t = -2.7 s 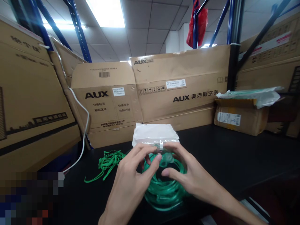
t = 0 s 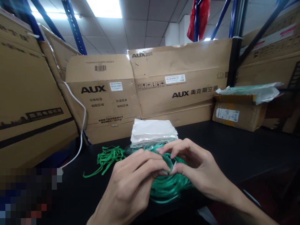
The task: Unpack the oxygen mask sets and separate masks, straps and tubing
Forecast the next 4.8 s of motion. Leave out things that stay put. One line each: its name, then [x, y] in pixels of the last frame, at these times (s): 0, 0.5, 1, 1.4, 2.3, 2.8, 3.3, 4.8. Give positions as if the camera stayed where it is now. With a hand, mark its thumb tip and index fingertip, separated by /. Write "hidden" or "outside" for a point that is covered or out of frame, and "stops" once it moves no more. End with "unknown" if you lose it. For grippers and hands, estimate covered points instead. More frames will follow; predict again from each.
clear oxygen mask with metal nose clip: [167, 162] [169, 167] [164, 158] [168, 160] [168, 155] [168, 154] [169, 154] [169, 174]
left hand: [155, 166]/[169, 174] [155, 168]/[168, 179] [160, 162]/[162, 166] [164, 162]/[162, 165] [162, 157]/[165, 154] [162, 160]/[167, 153] [161, 158]/[167, 153] [167, 182]/[170, 170]
right hand: [169, 169]/[173, 161] [168, 175]/[169, 161] [163, 164]/[158, 147] [166, 170]/[169, 154] [167, 159]/[169, 153] [168, 157]/[169, 152] [168, 158]/[168, 158] [177, 190]/[175, 179]

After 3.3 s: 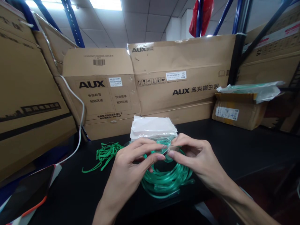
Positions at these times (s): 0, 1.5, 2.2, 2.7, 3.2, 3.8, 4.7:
clear oxygen mask with metal nose clip: [169, 151] [169, 170] [169, 172] [167, 172] [167, 174] [168, 173] [166, 166]
left hand: [161, 154]/[167, 150] [167, 178]/[170, 166] [168, 182]/[166, 178] [168, 180]/[166, 178] [165, 170]/[165, 179] [168, 170]/[166, 180] [161, 167]/[164, 171]
right hand: [168, 155]/[168, 154] [177, 185]/[175, 175] [174, 193]/[174, 181] [171, 186]/[173, 187] [170, 181]/[169, 187] [167, 175]/[172, 186] [165, 178]/[168, 179]

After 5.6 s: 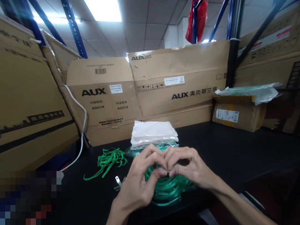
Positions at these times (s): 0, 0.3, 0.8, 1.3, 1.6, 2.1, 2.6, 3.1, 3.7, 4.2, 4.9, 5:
clear oxygen mask with metal nose clip: [167, 168] [165, 164] [162, 152] [160, 157] [161, 158] [163, 159] [172, 152] [172, 153] [172, 154] [180, 145] stops
green elastic strap: hidden hidden hidden hidden hidden hidden hidden hidden [102, 130] [128, 115] [168, 166] [167, 166]
left hand: [163, 166]/[166, 174] [166, 162]/[166, 169] [160, 151]/[162, 154] [163, 154]/[164, 159] [162, 154]/[163, 165] [163, 153]/[161, 170] [124, 145]/[124, 143] [120, 150]/[119, 147] [104, 119]/[101, 118] [128, 104]/[126, 108] [167, 164]/[165, 169] [171, 166]/[168, 172]
right hand: [166, 173]/[171, 180] [165, 167]/[170, 170] [161, 157]/[159, 149] [161, 165]/[156, 151] [160, 166]/[155, 156] [160, 169]/[154, 158] [169, 161]/[163, 142] [169, 164]/[162, 144] [170, 165]/[163, 145] [177, 152]/[172, 135] stops

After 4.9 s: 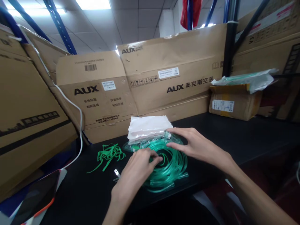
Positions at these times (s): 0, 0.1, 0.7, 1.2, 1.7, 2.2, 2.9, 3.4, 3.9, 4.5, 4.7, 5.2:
clear oxygen mask with metal nose clip: [172, 138] [171, 138] [166, 141] [163, 144] [162, 146] [162, 147] [160, 146] [159, 155] [161, 153] [161, 150] [162, 147] [160, 146]
green elastic strap: [162, 157] [161, 158] [155, 153] [153, 147] [152, 148] [152, 149] [152, 147] [151, 150] [152, 151] [150, 148] stops
left hand: [161, 156]/[160, 161] [165, 157]/[162, 163] [157, 150]/[157, 151] [153, 148]/[155, 148] [152, 148]/[154, 146] [153, 149]/[155, 147] [153, 148]/[155, 146] [151, 153]/[156, 150] [153, 154]/[157, 151] [144, 150]/[144, 152] [144, 149]/[142, 153] [154, 152]/[150, 142]
right hand: [168, 146]/[164, 130] [168, 146]/[163, 131] [164, 138]/[158, 131] [163, 140]/[155, 134] [161, 142]/[154, 136] [160, 144]/[153, 137] [160, 157]/[158, 139] [161, 139]/[155, 148] [160, 149]/[159, 151] [162, 144]/[162, 146] [164, 141]/[164, 143] [163, 141]/[163, 144]

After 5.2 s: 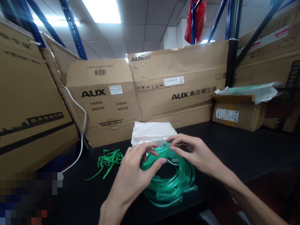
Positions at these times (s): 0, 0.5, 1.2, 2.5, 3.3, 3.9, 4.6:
green elastic strap: [159, 154] [160, 158] [163, 155] [164, 157] [164, 157] [165, 157] [155, 177]
left hand: [163, 160]/[158, 148] [167, 158]/[168, 153] [165, 158]/[166, 152] [167, 159]/[166, 152] [163, 153]/[165, 157] [168, 154]/[169, 160] [170, 156]/[172, 156]
right hand: [172, 148]/[173, 151] [170, 155]/[169, 156] [171, 154]/[169, 151] [169, 150]/[174, 154] [167, 153]/[167, 156] [169, 154]/[173, 158] [168, 157]/[172, 161]

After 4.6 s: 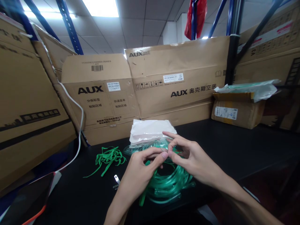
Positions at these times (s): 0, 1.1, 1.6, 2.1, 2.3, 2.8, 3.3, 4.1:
green elastic strap: [153, 175] [153, 186] [154, 183] [155, 176] [156, 163] [156, 174] [155, 173] [160, 167]
left hand: [168, 153]/[171, 153] [171, 159]/[174, 155] [169, 156]/[173, 158] [165, 154]/[166, 158] [164, 153]/[165, 157] [163, 154]/[161, 166] [167, 154]/[169, 154] [158, 149]/[161, 155]
right hand: [167, 154]/[171, 158] [168, 150]/[174, 157] [168, 150]/[173, 151] [168, 153]/[170, 146] [167, 152]/[171, 146] [166, 156]/[166, 157] [166, 153]/[169, 157] [171, 150]/[175, 141]

